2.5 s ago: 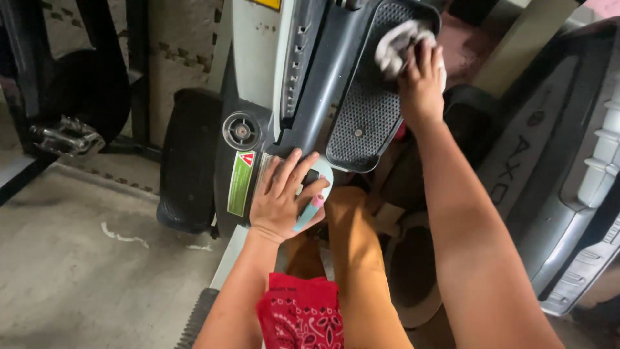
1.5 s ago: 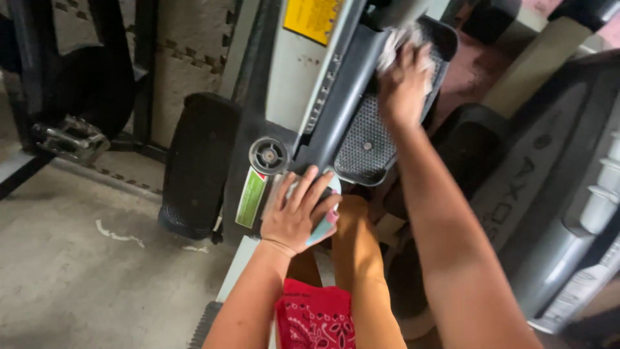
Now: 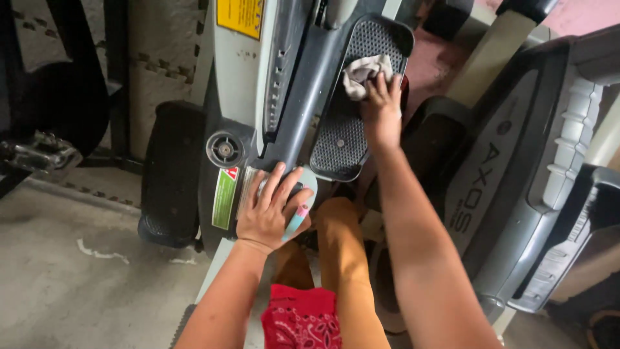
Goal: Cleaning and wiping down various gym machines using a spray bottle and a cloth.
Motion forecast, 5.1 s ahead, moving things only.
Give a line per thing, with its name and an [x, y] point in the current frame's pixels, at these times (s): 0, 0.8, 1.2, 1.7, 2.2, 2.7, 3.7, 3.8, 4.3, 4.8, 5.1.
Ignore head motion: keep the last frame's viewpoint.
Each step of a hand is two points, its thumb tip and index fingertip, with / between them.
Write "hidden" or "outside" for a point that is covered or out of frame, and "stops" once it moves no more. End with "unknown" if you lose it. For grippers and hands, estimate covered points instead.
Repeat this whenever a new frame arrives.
spray bottle with teal and pink trigger: [301, 199] [315, 191] [310, 184] [315, 186] [323, 224] outside hidden hidden hidden outside outside
gray and white cloth: [366, 76] [383, 125] [396, 111] [415, 90] [455, 230] outside outside outside outside outside outside
red and black seat cover: hidden [398, 87] [398, 87] [442, 32] [522, 157] [496, 305] hidden hidden hidden outside outside
left hand: [304, 204]/[307, 189] [312, 202]/[315, 184] [296, 209]/[301, 187] [310, 198]/[312, 181] [332, 223]/[330, 206] [414, 331]/[404, 298] unknown
right hand: [359, 107]/[361, 89] [404, 108]/[399, 102] [383, 96]/[382, 91] [426, 83]/[440, 73] [495, 224]/[505, 205] outside unknown

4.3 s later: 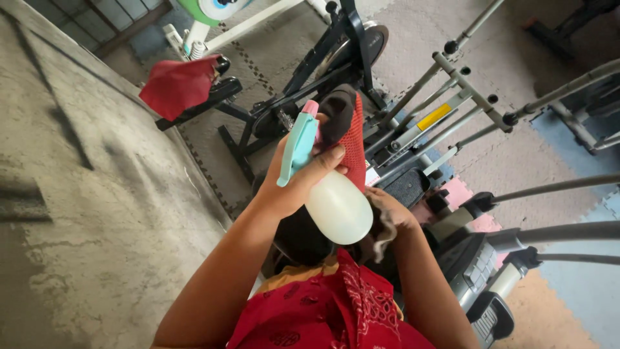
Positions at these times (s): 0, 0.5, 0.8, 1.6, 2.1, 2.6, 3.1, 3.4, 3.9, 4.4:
spray bottle with teal and pink trigger: [329, 189] [221, 240] [240, 248] [269, 268] [248, 259] [341, 169] [411, 175] [409, 198] [402, 205] [396, 196]
gray and white cloth: [379, 231] [396, 185] [387, 188] [354, 172] [380, 185] [383, 188] [427, 201] [467, 210] [441, 210] [412, 177]
red and black seat cover: [347, 131] [323, 177] [314, 188] [297, 203] [304, 202] stops
left hand: [337, 150]/[332, 118] [256, 222]/[256, 199] [259, 220]/[255, 203] [274, 238]/[257, 234] [250, 235]/[239, 221] [343, 147]/[344, 134] [435, 166]/[449, 147] [430, 195]/[438, 181] [403, 212]/[412, 193] [393, 193]/[403, 175]
right hand: [371, 219]/[356, 188] [391, 164]/[382, 152] [366, 164]/[363, 165] [340, 149]/[337, 144] [365, 161]/[355, 163] [392, 167]/[374, 173] [437, 216]/[439, 214] [465, 228]/[466, 225] [446, 206]/[450, 201] [407, 181]/[412, 174]

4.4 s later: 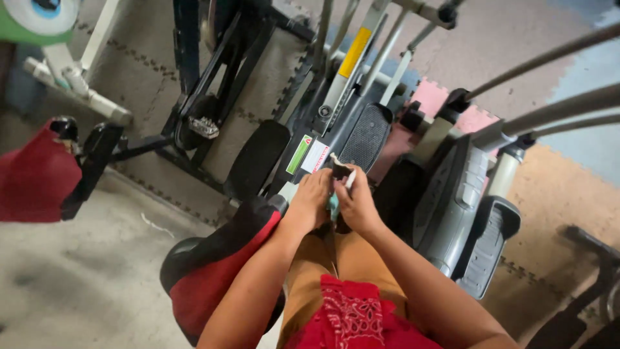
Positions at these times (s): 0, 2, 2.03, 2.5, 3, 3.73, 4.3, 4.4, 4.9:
spray bottle with teal and pink trigger: [332, 204] [306, 183] [306, 183] [306, 180] [304, 180] [313, 176] [312, 189] [311, 191] [309, 178]
gray and white cloth: [342, 173] [376, 84] [379, 77] [332, 137] [360, 108] [325, 143] [355, 185] [367, 167] [327, 152]
left hand: [328, 200]/[331, 175] [323, 176]/[312, 155] [324, 176]/[312, 155] [325, 175]/[315, 153] [322, 168]/[309, 152] [328, 170]/[317, 150] [329, 176]/[321, 167] [329, 177]/[321, 169] [326, 174]/[316, 157]
right hand: [338, 181]/[341, 168] [385, 80]/[388, 73] [384, 77]/[387, 69] [333, 157]/[327, 135] [346, 131]/[348, 116] [322, 162]/[318, 147] [366, 178]/[361, 171] [371, 161]/[369, 151] [319, 166]/[323, 143]

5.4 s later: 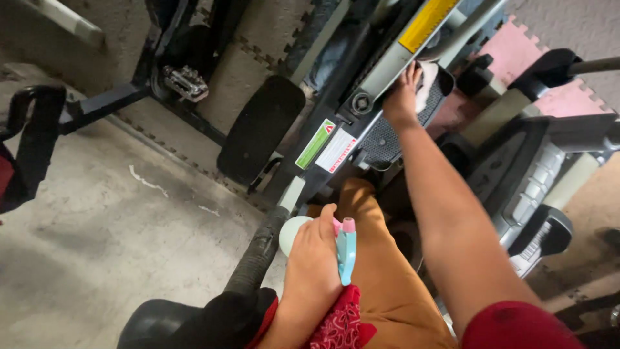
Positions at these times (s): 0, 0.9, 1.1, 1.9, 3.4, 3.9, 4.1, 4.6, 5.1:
spray bottle with teal and pink trigger: [316, 240] [349, 283] [373, 310] outside [451, 321] [445, 335] [454, 332] outside outside
gray and white cloth: [419, 83] [378, 251] [410, 280] outside [441, 341] [457, 323] [468, 320] outside outside
left hand: [346, 240]/[332, 209] [382, 285]/[379, 269] [390, 325]/[411, 310] outside [453, 330]/[480, 309] [444, 339]/[474, 329] [452, 338]/[484, 332] outside outside
right hand: [392, 95]/[394, 66] [376, 234]/[372, 216] [421, 291]/[420, 270] outside outside/[455, 338] [474, 329]/[471, 313] [480, 329]/[481, 317] outside outside

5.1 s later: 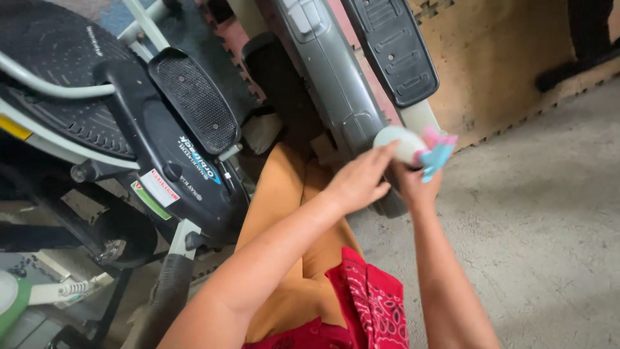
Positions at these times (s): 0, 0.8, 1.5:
spray bottle with teal and pink trigger: [409, 148] [422, 114] [286, 154]
gray and white cloth: [395, 174] [403, 138] hidden
left hand: [385, 187]/[392, 140] [288, 151]/[283, 133] [265, 159]/[259, 148]
right hand: [394, 157]/[422, 137] [400, 122]/[436, 108] [279, 167]/[291, 132]

